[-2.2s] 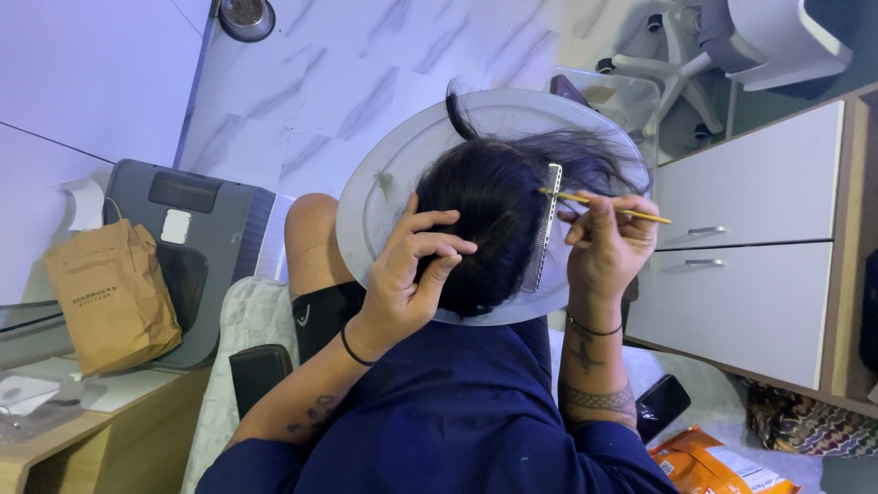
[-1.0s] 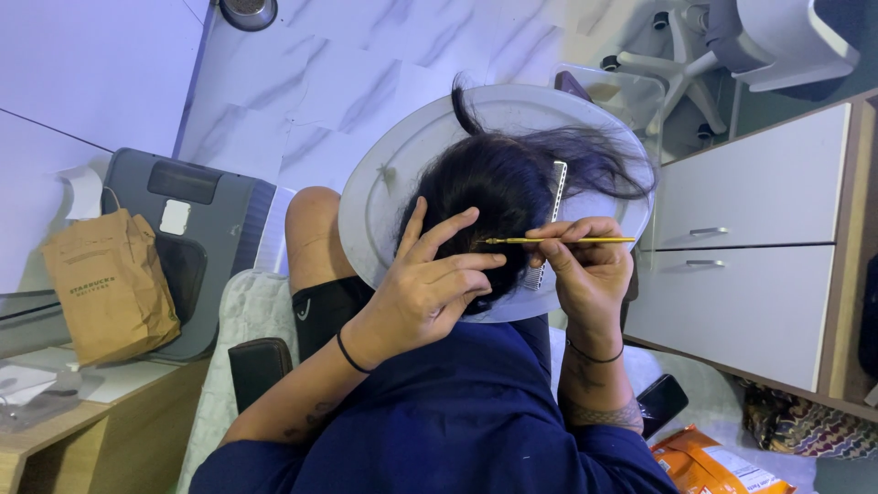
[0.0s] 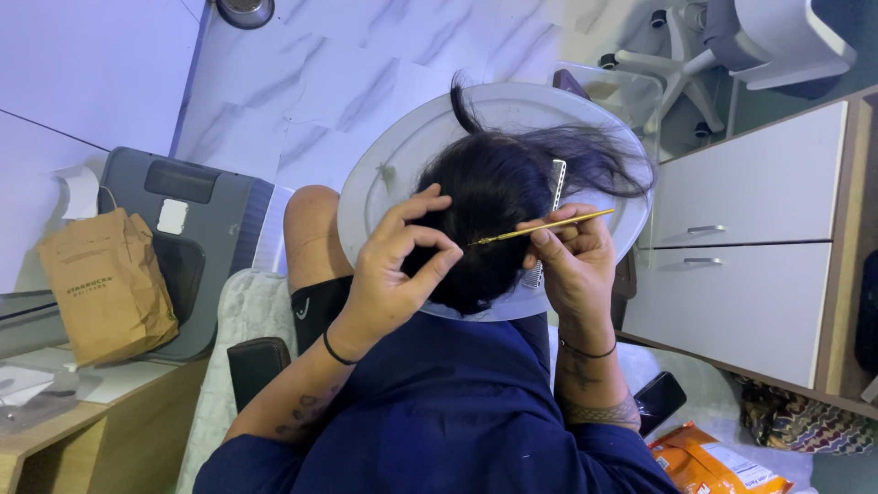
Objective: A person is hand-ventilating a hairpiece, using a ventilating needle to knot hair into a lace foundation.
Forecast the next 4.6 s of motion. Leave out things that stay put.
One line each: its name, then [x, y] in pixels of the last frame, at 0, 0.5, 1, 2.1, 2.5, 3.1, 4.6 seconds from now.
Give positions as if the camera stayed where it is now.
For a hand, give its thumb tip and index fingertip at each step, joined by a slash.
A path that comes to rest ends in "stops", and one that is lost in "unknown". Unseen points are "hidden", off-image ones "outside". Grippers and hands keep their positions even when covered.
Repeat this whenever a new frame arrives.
gold ventilating needle: [543, 226] [543, 229] [545, 227] [553, 237] [562, 230] [636, 168] [556, 243]
left hand: [459, 249]/[453, 249] [455, 234]/[445, 234] [443, 240]/[440, 246] [450, 240]/[449, 247] [443, 244]/[442, 250] [448, 248]/[443, 253] [494, 293]/[483, 294]
right hand: [537, 231]/[557, 216] [537, 232]/[558, 219] [540, 229]/[562, 217] [548, 238]/[572, 230] [563, 230]/[583, 227] [643, 168]/[649, 175] [551, 245]/[580, 238]

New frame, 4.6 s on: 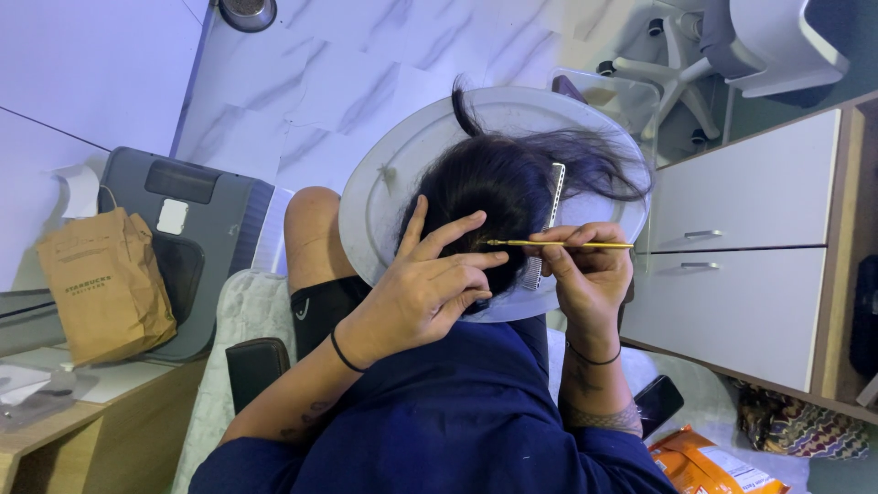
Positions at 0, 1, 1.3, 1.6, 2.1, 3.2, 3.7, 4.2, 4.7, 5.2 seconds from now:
gold ventilating needle: [557, 244] [542, 231] [539, 232] [541, 232] [549, 239] [559, 252] [573, 242] [554, 247] [556, 247] [541, 234]
left hand: [496, 292]/[485, 293] [461, 244]/[457, 243] [443, 224]/[438, 225] [443, 235]/[441, 241] [458, 241]/[455, 249] [457, 244]/[453, 250] [495, 289]/[486, 290] stops
right hand: [552, 246]/[580, 240] [541, 232]/[563, 223] [540, 232]/[561, 224] [542, 233]/[563, 224] [546, 239]/[572, 231] [548, 250]/[579, 248] [577, 237]/[594, 237] [554, 248]/[578, 242] [552, 249]/[578, 245] [545, 231]/[562, 226]

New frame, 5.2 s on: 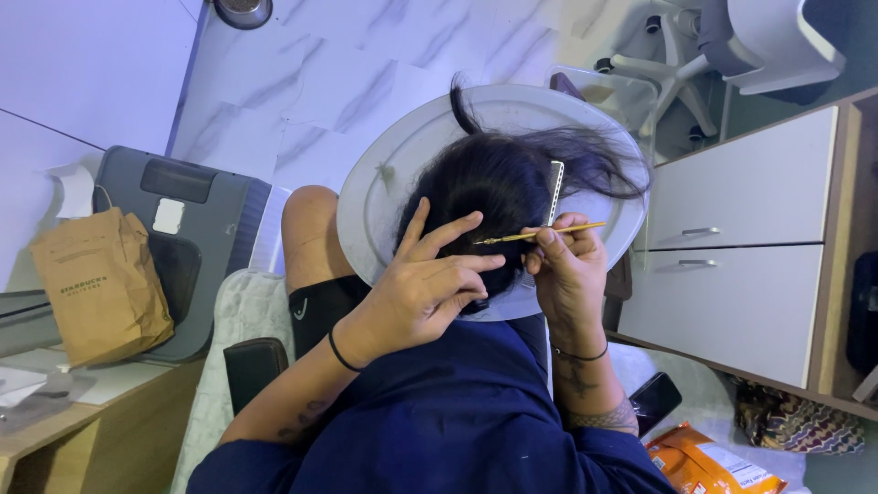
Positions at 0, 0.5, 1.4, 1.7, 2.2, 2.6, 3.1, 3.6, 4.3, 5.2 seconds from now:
gold ventilating needle: [540, 233] [539, 239] [547, 236] [547, 237] [549, 235] [547, 241] [542, 253] [562, 230] hidden [632, 283]
silver metal comb: [547, 222] [547, 222] [547, 222] [547, 222] [547, 222] [547, 222] [547, 222] [547, 222] [547, 222] [600, 261]
left hand: [491, 292]/[481, 293] [461, 245]/[457, 242] [448, 231]/[446, 236] [453, 234]/[451, 239] [454, 236]/[452, 241] [442, 238]/[440, 243] [461, 243]/[457, 250] [464, 239]/[462, 244] [478, 203]/[461, 170] [479, 269]/[430, 176]
right hand: [545, 230]/[561, 225] [540, 236]/[556, 232] [548, 235]/[570, 228] [552, 235]/[574, 230] [554, 235]/[576, 230] [547, 241]/[571, 236] [543, 252]/[565, 247] [565, 227]/[582, 227] [564, 224]/[590, 206] [623, 264]/[616, 247]

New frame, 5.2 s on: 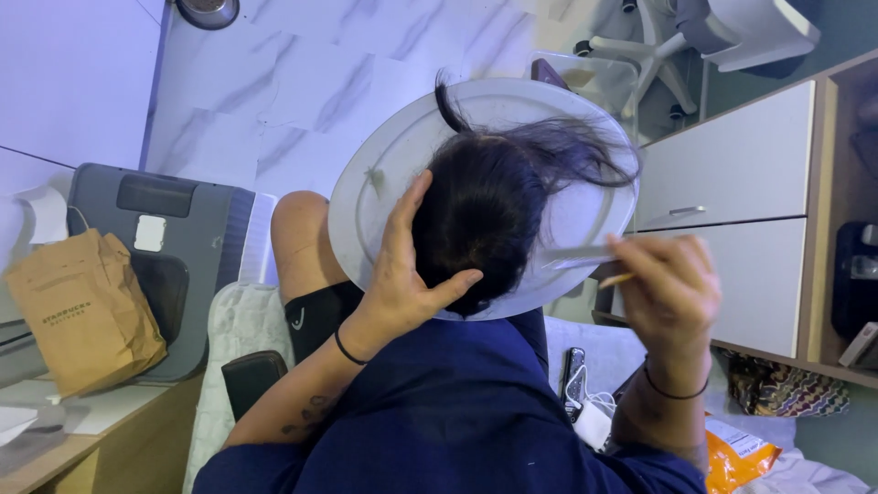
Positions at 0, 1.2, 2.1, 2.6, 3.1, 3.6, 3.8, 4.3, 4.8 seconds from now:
gold ventilating needle: [631, 274] [543, 317] [768, 135] [596, 245] [707, 241] [598, 252] [589, 273] [605, 372] hidden
silver metal comb: [597, 252] [485, 257] [733, 43] [492, 217] [566, 245] [516, 208] [510, 243] [479, 338] [607, 163]
dark hairpiece on head form: [476, 221] [473, 215] [476, 217] [466, 216] [479, 224] [468, 240] [470, 240] [477, 228] [468, 224]
left hand: [478, 271]/[422, 180] [476, 277]/[390, 170] [465, 272]/[418, 184] [371, 234]/[352, 216] [507, 299]/[526, 266] [511, 244]/[537, 199] [495, 254]/[523, 199] [503, 272]/[527, 223] [337, 297]/[354, 294]
right hand: [621, 256]/[614, 240] [542, 274]/[524, 271] [758, 67]/[760, 63] [547, 241]/[538, 222] [615, 259]/[600, 230] [547, 226]/[541, 212] [533, 264]/[528, 245] [533, 353]/[523, 334] [633, 216]/[643, 197]

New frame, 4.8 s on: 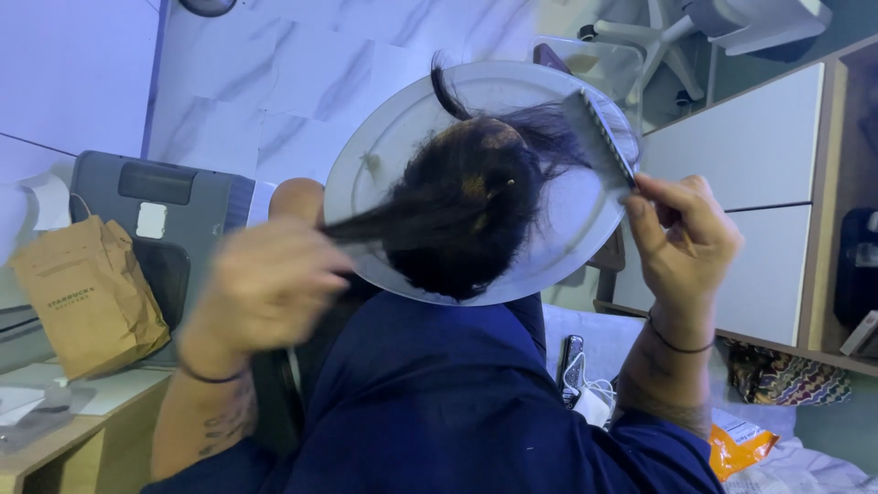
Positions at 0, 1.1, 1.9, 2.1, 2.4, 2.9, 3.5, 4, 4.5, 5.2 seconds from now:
gold ventilating needle: hidden [564, 163] [531, 152] stops
silver metal comb: [604, 148] [534, 192] stops
brown ribbed plastic lid: [550, 58] [550, 58] [550, 58] [671, 115] [705, 118] [770, 56] outside [796, 2] [670, 167] [638, 169]
left hand: [329, 280]/[348, 278] [431, 260]/[436, 260] [442, 259]/[428, 254] [440, 259]/[426, 254] [438, 260]/[425, 253] [439, 261]/[426, 254] [438, 262]/[425, 252] [441, 266]/[427, 256] [433, 260]/[421, 251] [438, 258]/[421, 254]
right hand: [630, 201]/[640, 183] [558, 183]/[563, 151] [600, 225]/[599, 223] [609, 211]/[609, 209] [635, 199]/[642, 201] [648, 212]/[654, 213] [707, 10]/[708, 18] [725, 149]/[732, 144] [629, 228]/[641, 227] [592, 253]/[599, 263]

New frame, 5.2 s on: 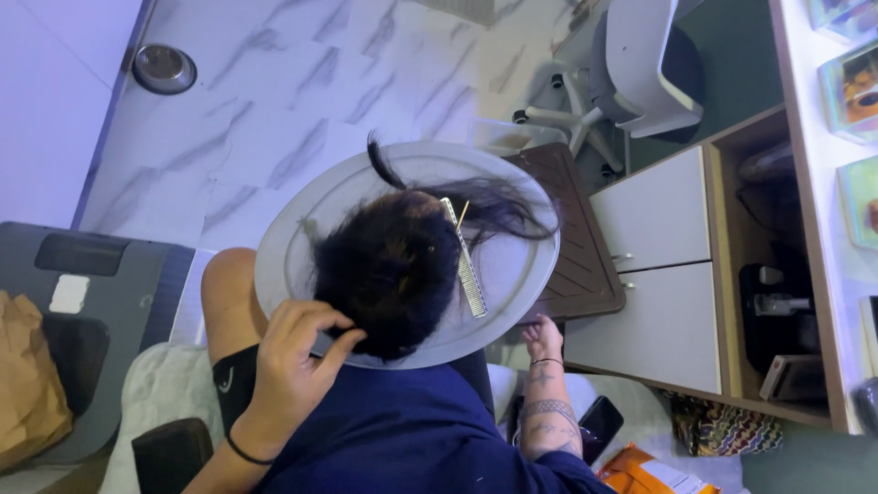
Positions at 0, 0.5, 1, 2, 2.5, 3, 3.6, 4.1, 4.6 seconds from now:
brown ribbed plastic lid: [565, 236] [572, 268] stops
small metal pin: [431, 248] [431, 248] [423, 255] [456, 264] [491, 266] [494, 284] stops
left hand: [362, 327]/[344, 324] [356, 322]/[346, 325] [352, 324]/[347, 327] [352, 324]/[341, 325] [352, 332]/[317, 269] stops
right hand: [536, 314]/[542, 324] [498, 258]/[503, 254] [424, 254]/[429, 245] [452, 273]/[456, 267] [490, 269]/[490, 266] [360, 352]/[358, 346] [362, 350]/[356, 341] [358, 332]/[354, 332] [357, 329]/[357, 331]

